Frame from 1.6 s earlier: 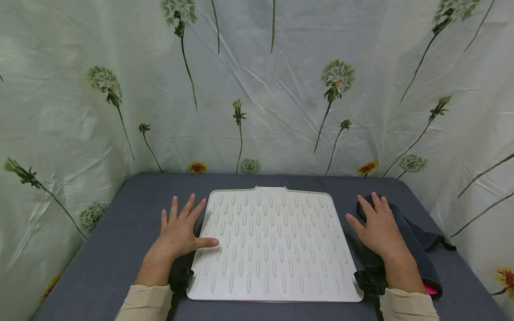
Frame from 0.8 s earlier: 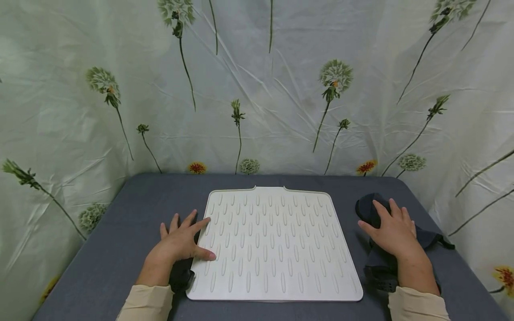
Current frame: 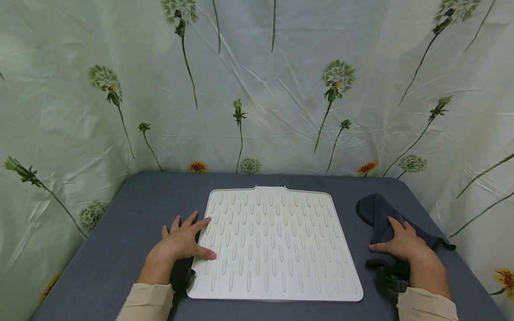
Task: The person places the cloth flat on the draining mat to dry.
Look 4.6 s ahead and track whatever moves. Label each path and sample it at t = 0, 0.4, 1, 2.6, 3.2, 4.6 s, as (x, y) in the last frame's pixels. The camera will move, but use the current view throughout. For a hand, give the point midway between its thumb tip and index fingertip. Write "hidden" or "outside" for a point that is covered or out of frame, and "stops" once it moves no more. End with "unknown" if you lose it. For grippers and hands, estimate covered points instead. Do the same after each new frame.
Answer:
dark blue cloth: (394, 228) (393, 227) (392, 215) (306, 214) (282, 226) (272, 243)
right hand: (381, 233) (388, 235) (405, 217) (319, 212) (293, 227) (269, 245)

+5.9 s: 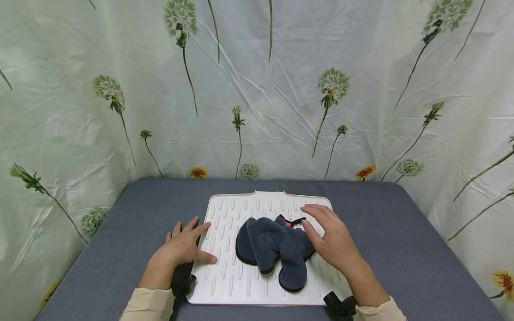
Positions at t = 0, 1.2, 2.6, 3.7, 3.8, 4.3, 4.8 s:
right hand: (299, 218) (313, 231) (300, 239) (300, 234) (302, 233) (312, 226) (321, 221)

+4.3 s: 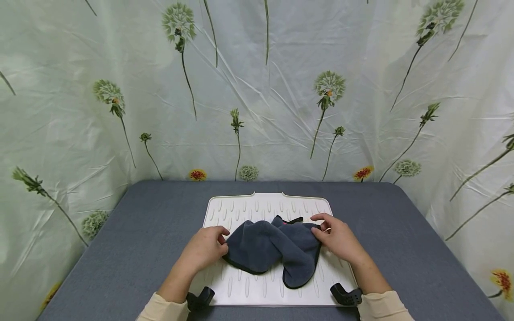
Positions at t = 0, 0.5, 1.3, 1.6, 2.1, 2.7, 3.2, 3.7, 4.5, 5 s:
left hand: (224, 244) (215, 245) (205, 248) (205, 252) (216, 251) (237, 230) (266, 214) (273, 221) (266, 215) (259, 207)
right hand: (310, 226) (319, 222) (323, 221) (320, 222) (313, 227) (317, 248) (314, 266) (313, 266) (322, 264) (331, 260)

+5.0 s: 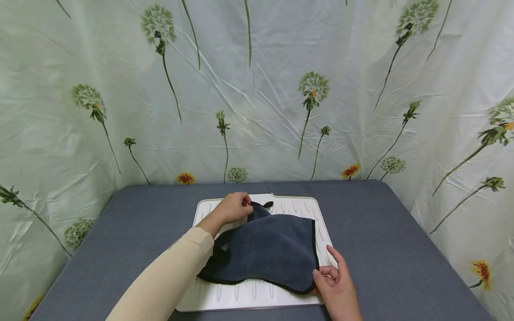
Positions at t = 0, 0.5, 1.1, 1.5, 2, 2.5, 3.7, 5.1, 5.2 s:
left hand: (248, 209) (240, 205) (233, 200) (228, 199) (228, 207) (221, 239) (207, 273) (189, 286) (189, 287)
right hand: (319, 260) (326, 258) (332, 260) (336, 261) (334, 263) (331, 259) (310, 217) (306, 212) (305, 213)

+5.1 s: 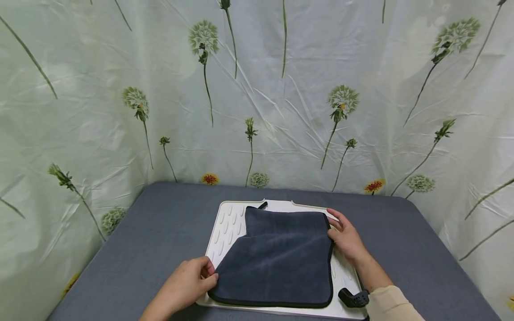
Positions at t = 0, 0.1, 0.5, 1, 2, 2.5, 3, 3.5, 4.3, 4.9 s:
left hand: (211, 281) (211, 282) (220, 275) (242, 232) (250, 217) (245, 220) (242, 222) (238, 213) stops
right hand: (327, 221) (326, 222) (323, 221) (320, 219) (316, 211) (320, 212) (322, 211) (325, 212) (326, 215) (322, 209)

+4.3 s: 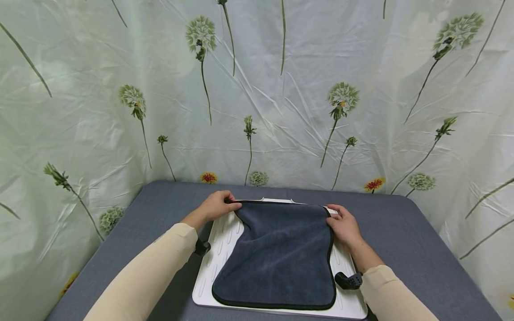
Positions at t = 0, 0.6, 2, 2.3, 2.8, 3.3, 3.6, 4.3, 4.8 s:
left hand: (234, 207) (237, 209) (224, 197) (228, 200) (229, 215) (228, 242) (227, 265) (220, 275) (247, 272)
right hand: (326, 214) (322, 208) (322, 210) (321, 217) (324, 234) (329, 261) (328, 276) (336, 283) (314, 279)

